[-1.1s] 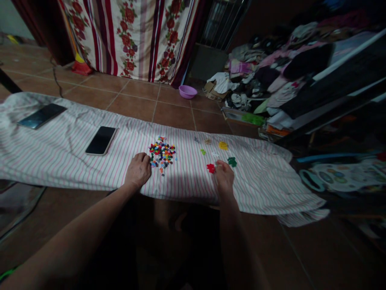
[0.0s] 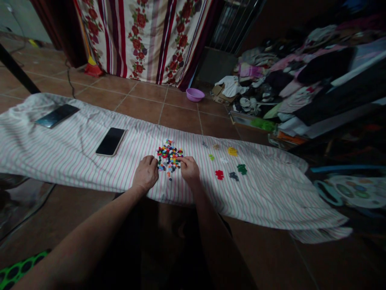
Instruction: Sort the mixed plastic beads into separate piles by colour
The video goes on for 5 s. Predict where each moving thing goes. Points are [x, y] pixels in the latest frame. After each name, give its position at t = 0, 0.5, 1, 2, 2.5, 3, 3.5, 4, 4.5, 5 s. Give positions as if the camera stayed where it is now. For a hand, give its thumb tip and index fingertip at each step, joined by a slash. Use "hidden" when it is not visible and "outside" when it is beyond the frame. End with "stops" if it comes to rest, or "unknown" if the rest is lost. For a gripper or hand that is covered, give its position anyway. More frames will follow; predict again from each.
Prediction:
red plastic bead: hidden hidden [180, 158] [182, 157] [187, 160] [194, 162] [223, 165] [218, 169] hidden hidden
right hand: [183, 163]/[176, 159] [184, 163]/[177, 158] [180, 159]/[178, 156] [181, 158]/[181, 157] [190, 163]/[185, 160] [193, 164]/[192, 162] [224, 167]/[222, 163] [219, 172]/[215, 169] [222, 171]/[216, 170] [222, 175]/[217, 168]

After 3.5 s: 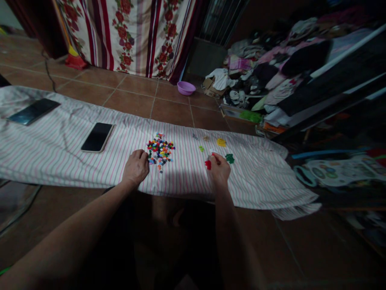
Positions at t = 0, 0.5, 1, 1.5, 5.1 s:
right hand: [213, 157]/[211, 154] [209, 162]/[206, 160] [211, 161]/[206, 161] [212, 164]/[207, 158] [195, 158]/[196, 158]

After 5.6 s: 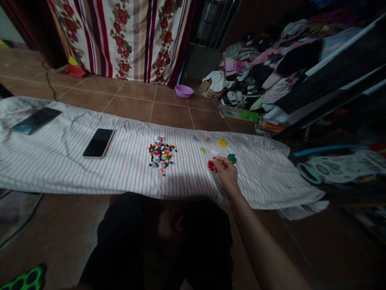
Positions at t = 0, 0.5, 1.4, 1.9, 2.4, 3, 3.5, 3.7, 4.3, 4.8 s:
right hand: [213, 159]/[214, 159] [218, 164]/[218, 164] [214, 162]/[211, 163] [216, 162]/[211, 160] [217, 165]/[209, 161] [181, 158]/[177, 154] [178, 158]/[173, 156] [177, 154]/[173, 151] [172, 149]/[171, 148] [176, 149]/[174, 150]

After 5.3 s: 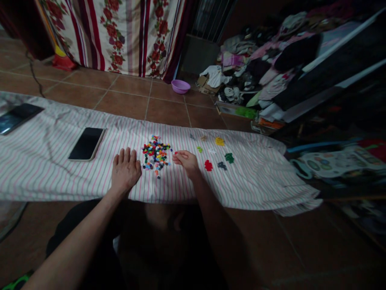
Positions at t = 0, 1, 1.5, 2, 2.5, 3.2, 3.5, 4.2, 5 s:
red plastic bead: [176, 153] [177, 157] [191, 156] [210, 158] [205, 158] hidden hidden hidden hidden
right hand: [174, 153]/[176, 154] [177, 159]/[175, 158] [192, 159]/[189, 157] [213, 160]/[210, 158] [207, 160]/[203, 158] [209, 169]/[202, 159] [208, 169]/[202, 160] [205, 167]/[203, 160] [204, 167]/[202, 160]

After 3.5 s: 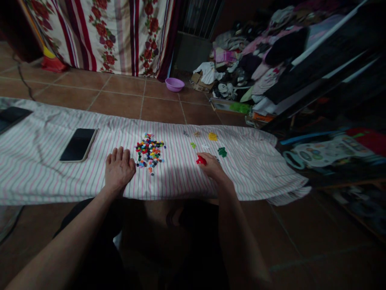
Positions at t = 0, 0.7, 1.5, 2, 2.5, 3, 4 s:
right hand: [202, 164]/[196, 155] [199, 162]/[197, 155] [198, 162]/[196, 156] [180, 153]/[177, 150] [159, 151]/[150, 149] [163, 152]/[153, 150] [150, 152]/[145, 152]

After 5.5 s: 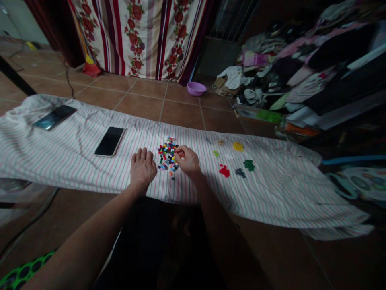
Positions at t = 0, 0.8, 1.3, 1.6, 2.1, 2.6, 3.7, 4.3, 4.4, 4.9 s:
red plastic bead: [176, 151] [198, 156] [235, 167] [232, 171] [230, 168] hidden hidden hidden hidden hidden
right hand: [176, 154]/[175, 154] [199, 159]/[196, 158] [236, 168]/[234, 167] [234, 172]/[231, 171] [232, 169]/[227, 167] [232, 171]/[225, 167] [224, 176]/[220, 165] [219, 173]/[217, 165] stops

